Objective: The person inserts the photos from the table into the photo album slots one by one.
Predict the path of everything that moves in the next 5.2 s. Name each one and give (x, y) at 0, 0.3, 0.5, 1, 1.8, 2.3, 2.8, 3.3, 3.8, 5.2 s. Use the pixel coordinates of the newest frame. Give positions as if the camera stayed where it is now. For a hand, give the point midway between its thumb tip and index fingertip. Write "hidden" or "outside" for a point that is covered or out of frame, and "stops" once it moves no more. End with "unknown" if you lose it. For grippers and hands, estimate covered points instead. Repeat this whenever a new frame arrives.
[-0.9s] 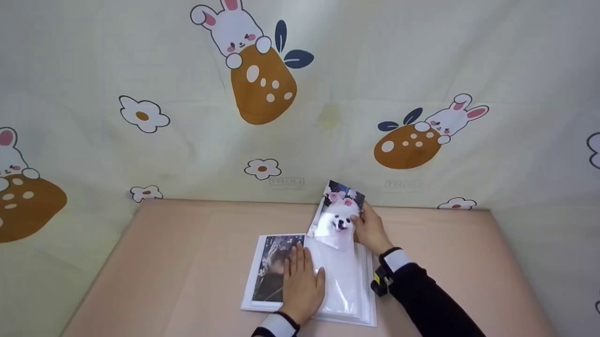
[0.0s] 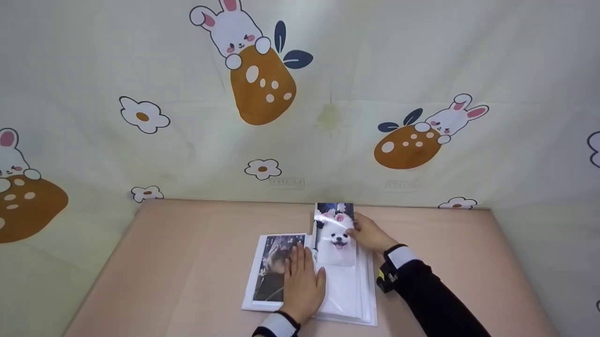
photo of a white dog: (336, 235) (334, 240) (335, 240) (333, 258) (333, 279) (340, 275) (340, 275) (340, 275) (340, 275) hidden
white photo album: (310, 279) (310, 279) (310, 279) (310, 279) (310, 279) (312, 276) (316, 275) (322, 269) (321, 266) (347, 263)
right hand: (342, 226) (344, 214) (332, 215) (325, 230) (323, 250) (322, 308) (335, 304) (345, 293) (341, 283) (363, 258)

